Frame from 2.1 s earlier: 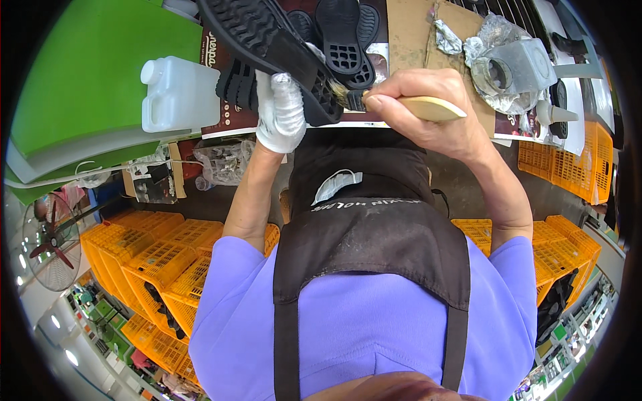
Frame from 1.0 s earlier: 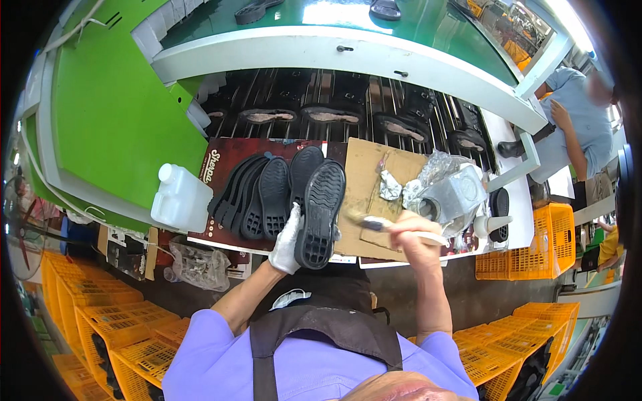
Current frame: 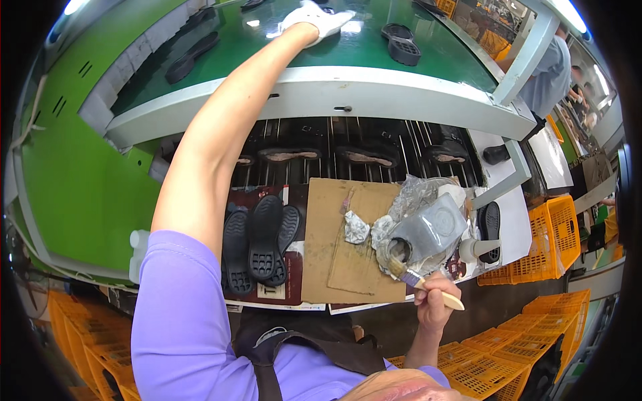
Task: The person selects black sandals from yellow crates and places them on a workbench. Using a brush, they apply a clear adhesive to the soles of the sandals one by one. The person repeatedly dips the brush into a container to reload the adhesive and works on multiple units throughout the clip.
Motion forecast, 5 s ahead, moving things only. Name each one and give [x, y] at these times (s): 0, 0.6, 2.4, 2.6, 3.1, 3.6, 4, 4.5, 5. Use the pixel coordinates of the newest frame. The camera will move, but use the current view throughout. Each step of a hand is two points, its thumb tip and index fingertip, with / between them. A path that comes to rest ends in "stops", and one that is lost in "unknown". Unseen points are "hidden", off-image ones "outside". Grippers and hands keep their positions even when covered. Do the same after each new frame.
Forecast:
wooden-handled brush: [424, 285] [410, 280] [377, 280] [371, 286] [421, 273] [422, 255] [426, 263] [424, 268] [414, 286]
black rubber sole: [326, 13] [292, 29] hidden hidden hidden hidden hidden hidden hidden
black rubber sole: [237, 251] [237, 251] [237, 251] [232, 256] [241, 229] [277, 259] [316, 275] [325, 264] [319, 253]
left hand: [353, 16]/[304, 7] [257, 30]/outside [239, 248]/[226, 232] [252, 270]/[230, 250] [250, 264]/[217, 235] [280, 277]/[291, 261] [292, 266]/[325, 272] [317, 285]/[337, 258] [352, 275]/[347, 239]
right hand: [435, 293]/[425, 285] [418, 282]/[411, 277] [384, 283]/[380, 275] [376, 290]/[373, 280] [416, 270]/[415, 266] [414, 246]/[412, 253] [420, 255]/[418, 259] [419, 272]/[416, 268] [429, 291]/[417, 279]

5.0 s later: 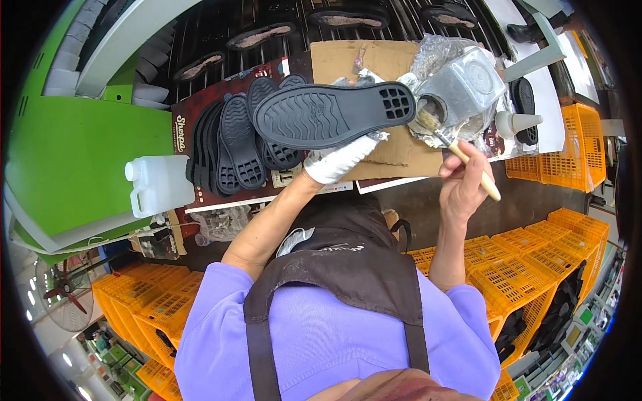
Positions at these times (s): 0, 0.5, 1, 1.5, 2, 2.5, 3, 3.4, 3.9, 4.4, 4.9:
wooden-handled brush: [458, 152] [389, 162] [413, 148] [395, 158] [355, 167] [374, 136] [368, 138] [355, 168] [349, 188] [343, 200] [341, 192]
black rubber sole: [334, 114] [346, 131] [337, 135] [340, 135] [356, 139] [353, 168] [332, 162] [321, 149] [316, 151] [330, 183] [339, 196]
left hand: [380, 140]/[366, 95] [387, 156]/[381, 113] [381, 148]/[378, 115] [382, 154]/[378, 126] [382, 173]/[371, 174] [352, 213]/[365, 196] [314, 169]/[343, 157] [291, 147]/[321, 146] [301, 145]/[316, 130] [316, 166]/[340, 166] [336, 189]/[347, 189]
right hand: [478, 159]/[460, 144] [382, 171]/[382, 143] [416, 148]/[412, 132] [384, 157]/[390, 140] [339, 172]/[341, 156] [364, 143]/[359, 134] [360, 137]/[353, 133] [347, 168]/[342, 160] [342, 189]/[335, 177] [348, 210]/[335, 198] [361, 208]/[342, 200]

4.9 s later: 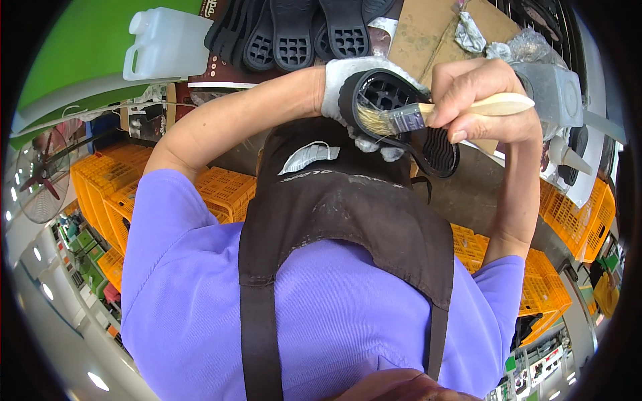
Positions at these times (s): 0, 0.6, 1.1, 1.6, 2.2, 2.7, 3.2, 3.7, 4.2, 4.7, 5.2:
wooden-handled brush: [441, 112] [534, 112] [466, 110] [405, 96] [435, 53] [450, 75] [486, 64] [477, 66] [422, 128] [477, 46] [453, 74]
black rubber sole: [403, 118] [394, 40] [379, 65] [392, 74] [394, 108] [388, 71] [400, 52] [397, 69] [391, 55] [396, 60] [397, 60]
left hand: [406, 108]/[415, 115] [413, 69]/[425, 48] [429, 104]/[429, 63] [414, 113]/[396, 118] [388, 171]/[425, 136] [379, 109]/[404, 87] [359, 17]/[410, 38] [365, 34]/[408, 59] [359, 35]/[392, 47] [370, 42]/[402, 57] [356, 21]/[407, 41]
right hand: [457, 143]/[437, 122] [545, 133]/[526, 108] [470, 110]/[467, 91] [386, 89]/[381, 74] [423, 57]/[413, 54] [463, 75]/[449, 70] [468, 71]/[475, 54] [466, 80]/[465, 63] [419, 122]/[415, 109] [465, 42]/[467, 27] [446, 90]/[439, 66]

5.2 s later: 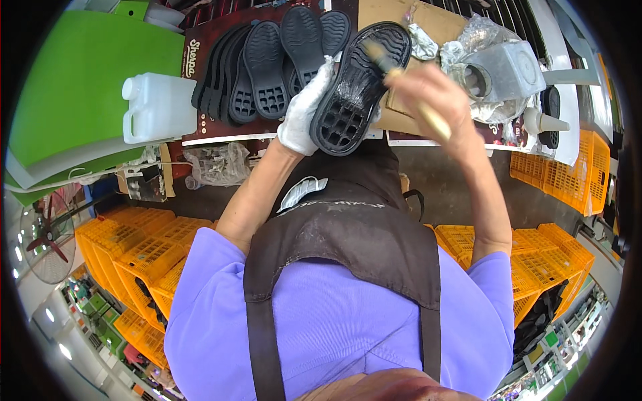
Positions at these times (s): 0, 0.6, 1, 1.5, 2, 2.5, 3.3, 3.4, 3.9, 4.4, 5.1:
wooden-handled brush: [405, 88] [422, 56] [388, 115] [383, 127] [416, 120] [432, 86] [525, 144] [514, 146] [492, 135] [498, 127] [486, 91]
black rubber sole: [359, 88] [360, 81] [358, 76] [368, 122] [363, 130] [362, 104] hidden hidden hidden hidden hidden
black rubber sole: [304, 52] [304, 52] [304, 52] [304, 52] [304, 52] [304, 52] [304, 52] [304, 52] [304, 52] [320, 43] [313, 33]
left hand: [316, 64]/[362, 70] [314, 58]/[367, 70] [308, 52]/[359, 56] [351, 68]/[384, 96] [354, 72]/[372, 114] [331, 62]/[376, 90] unknown
right hand: [404, 104]/[391, 86] [423, 53]/[411, 51] [383, 104]/[376, 107] [376, 126]/[371, 125] [415, 127]/[410, 121] [425, 88]/[420, 83] [534, 147]/[527, 138] [521, 145]/[515, 137] [497, 131]/[489, 125] [497, 120]/[492, 113] [478, 84]/[479, 83]

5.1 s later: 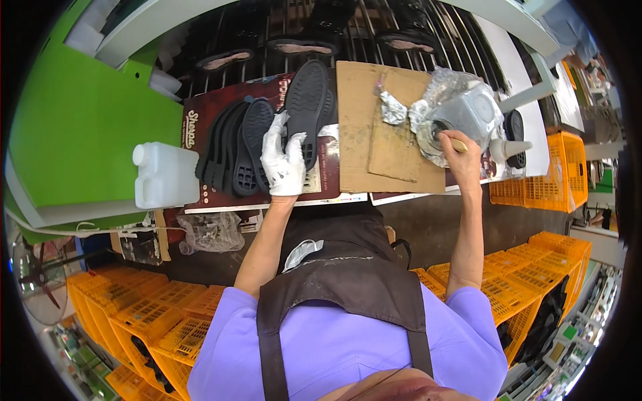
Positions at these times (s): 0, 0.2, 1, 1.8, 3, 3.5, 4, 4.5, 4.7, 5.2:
wooden-handled brush: [451, 141] [463, 140] [460, 146] [471, 155] [426, 151] [386, 171] [360, 181] [389, 150] [388, 140] [376, 155]
black rubber sole: [304, 113] [309, 119] [346, 145] [330, 126] [343, 148] [346, 147] [358, 153] [363, 182] [358, 182] [342, 174]
left hand: [300, 136]/[286, 117] [307, 144]/[312, 124] [309, 139]/[344, 162] [369, 148]/[345, 104] [387, 163]/[370, 120] [375, 154]/[359, 119] [371, 172]/[377, 170] [363, 223]/[376, 199] [354, 218]/[365, 201] [321, 170]/[347, 167]
right hand: [444, 136]/[445, 135] [454, 129]/[451, 136] [450, 144]/[451, 143] [477, 152]/[470, 150] [424, 153]/[421, 140] [378, 174]/[382, 158] [352, 182]/[349, 168] [381, 152]/[375, 143] [383, 138]/[376, 132] [372, 155]/[364, 150]

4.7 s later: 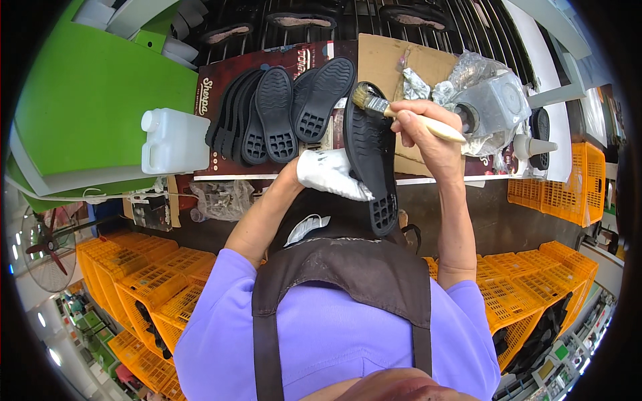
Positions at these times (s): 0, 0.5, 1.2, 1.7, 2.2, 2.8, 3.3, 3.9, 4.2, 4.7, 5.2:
wooden-handled brush: [405, 116] [392, 131] [405, 115] [375, 166] [367, 173] [378, 178] [435, 135] [364, 162] [330, 175] [383, 154] [341, 172]
black rubber sole: [370, 158] [354, 148] [352, 146] [336, 125] [346, 160] [348, 184] [310, 117] [323, 144] [336, 144] [328, 145] [342, 148]
left hand: [364, 197]/[377, 179] [332, 143]/[361, 142] [321, 134]/[361, 141] [312, 112]/[346, 112] [337, 140]/[364, 137] [341, 189]/[368, 164] [353, 147]/[343, 104] [361, 153]/[343, 112] [361, 176]/[365, 155] [372, 157]/[355, 120] [366, 177]/[354, 180]
right hand: [401, 114]/[393, 107] [387, 131]/[379, 124] [404, 115]/[397, 108] [370, 166]/[363, 156] [372, 184]/[359, 171] [394, 193]/[378, 185] [454, 141]/[435, 131] [350, 163]/[354, 152] [315, 177]/[317, 171] [377, 155]/[377, 146] [332, 172]/[328, 165]

